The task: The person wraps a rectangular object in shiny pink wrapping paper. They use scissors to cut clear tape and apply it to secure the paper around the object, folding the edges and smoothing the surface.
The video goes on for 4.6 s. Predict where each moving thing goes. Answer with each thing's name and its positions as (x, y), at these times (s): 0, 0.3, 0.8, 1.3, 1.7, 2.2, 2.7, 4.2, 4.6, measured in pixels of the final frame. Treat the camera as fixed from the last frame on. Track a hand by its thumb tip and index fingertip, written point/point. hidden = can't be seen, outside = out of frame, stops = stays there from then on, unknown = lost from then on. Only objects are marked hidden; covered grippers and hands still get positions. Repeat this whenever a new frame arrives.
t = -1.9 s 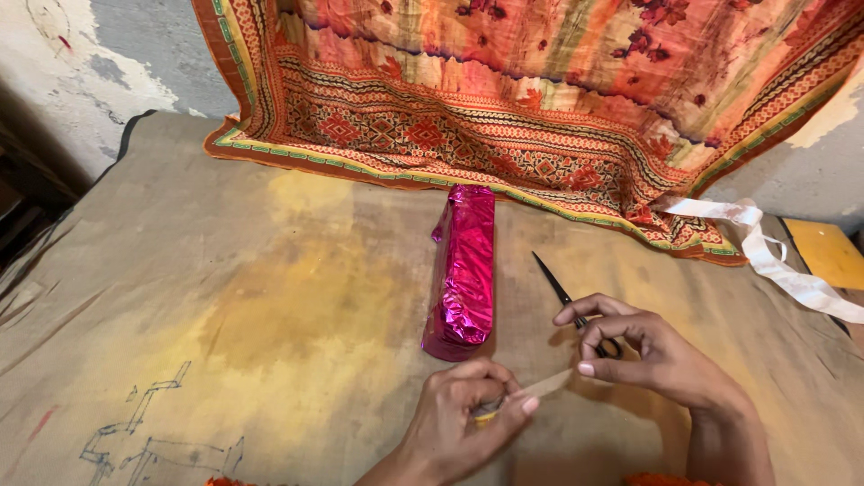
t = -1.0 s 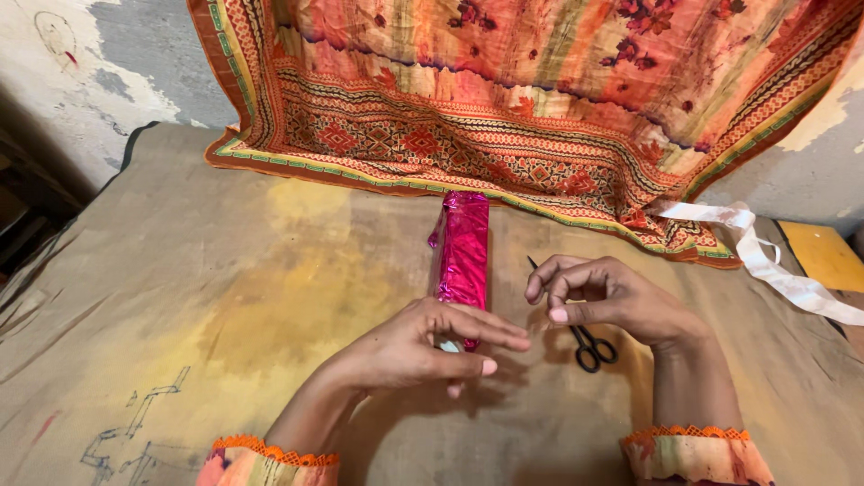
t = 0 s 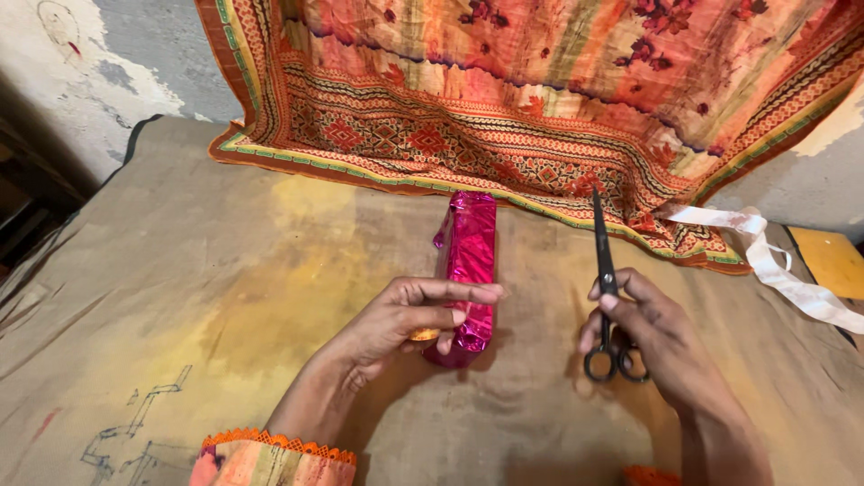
black scissors: (609, 297) (585, 314) (543, 395) (538, 363) (521, 353) (525, 340) (520, 336) (575, 312) (563, 264)
small roll of clear tape: (425, 332) (423, 329) (397, 306) (400, 290) (407, 286) (408, 292) (411, 296) (403, 314) (397, 318)
left hand: (461, 320)/(490, 296) (462, 317)/(489, 297) (431, 292)/(460, 275) (433, 270)/(464, 250) (436, 267)/(465, 250) (437, 277)/(462, 261) (442, 280)/(466, 268) (432, 294)/(465, 278) (431, 296)/(459, 281)
right hand: (611, 306)/(597, 309) (571, 312)/(558, 298) (540, 429)/(511, 397) (581, 419)/(522, 341) (630, 398)/(494, 352) (627, 385)/(503, 335) (598, 386)/(496, 330) (575, 331)/(578, 315) (506, 303)/(503, 294)

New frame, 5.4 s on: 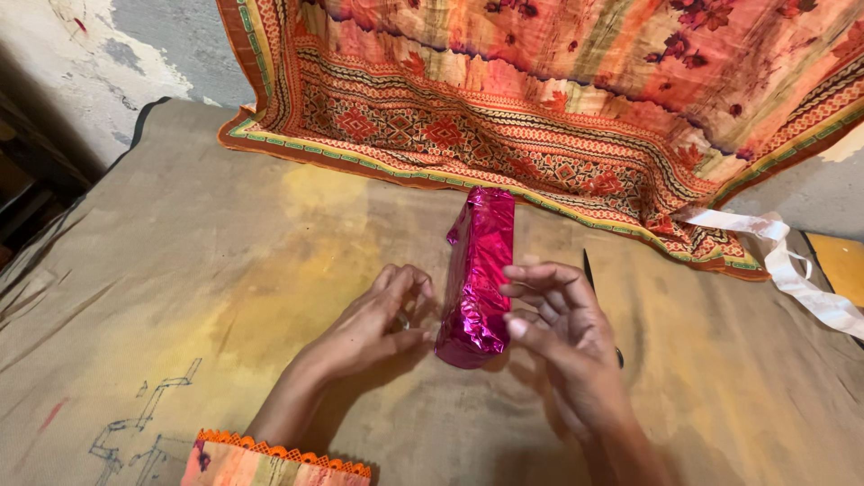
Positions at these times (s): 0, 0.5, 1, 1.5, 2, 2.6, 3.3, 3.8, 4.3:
small roll of clear tape: (402, 320) (408, 332) (377, 287) (367, 294) (357, 300) stops
piece of clear tape: (514, 271) (483, 256) (532, 244) (507, 284) (482, 324) (493, 322) hidden hidden hidden
left hand: (429, 335)/(430, 288) (444, 358)/(449, 299) (409, 288)/(386, 268) (371, 261)/(362, 248) (482, 372)/(466, 314) (483, 352)/(481, 328) (486, 363)/(483, 312) (489, 369)/(443, 264) (432, 302)/(453, 263)
right hand: (514, 327)/(530, 274) (452, 304)/(493, 246) (486, 289)/(529, 249) (625, 307)/(560, 284) (550, 369)/(504, 330) (524, 345)/(502, 323) (495, 340)/(511, 289) (480, 359)/(536, 283) (483, 339)/(493, 302)

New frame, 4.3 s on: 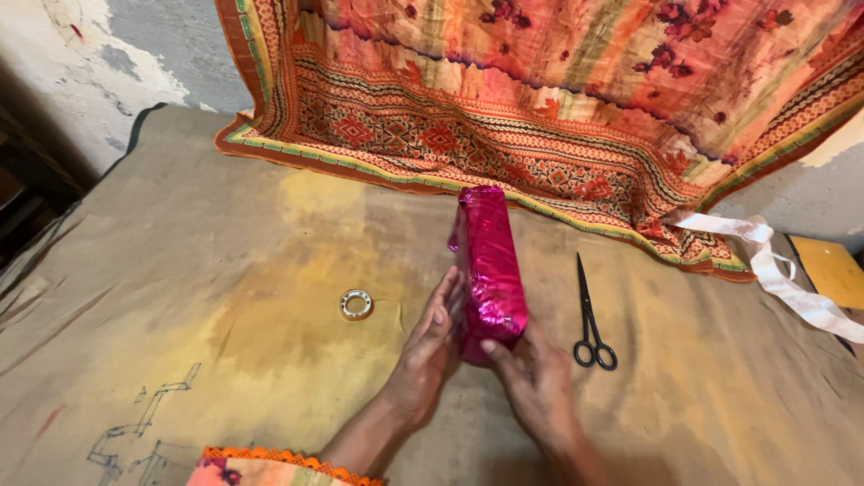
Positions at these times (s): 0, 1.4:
left hand: (435, 304)/(454, 266) (446, 312)/(458, 223)
right hand: (483, 340)/(493, 304) (559, 269)/(574, 237)

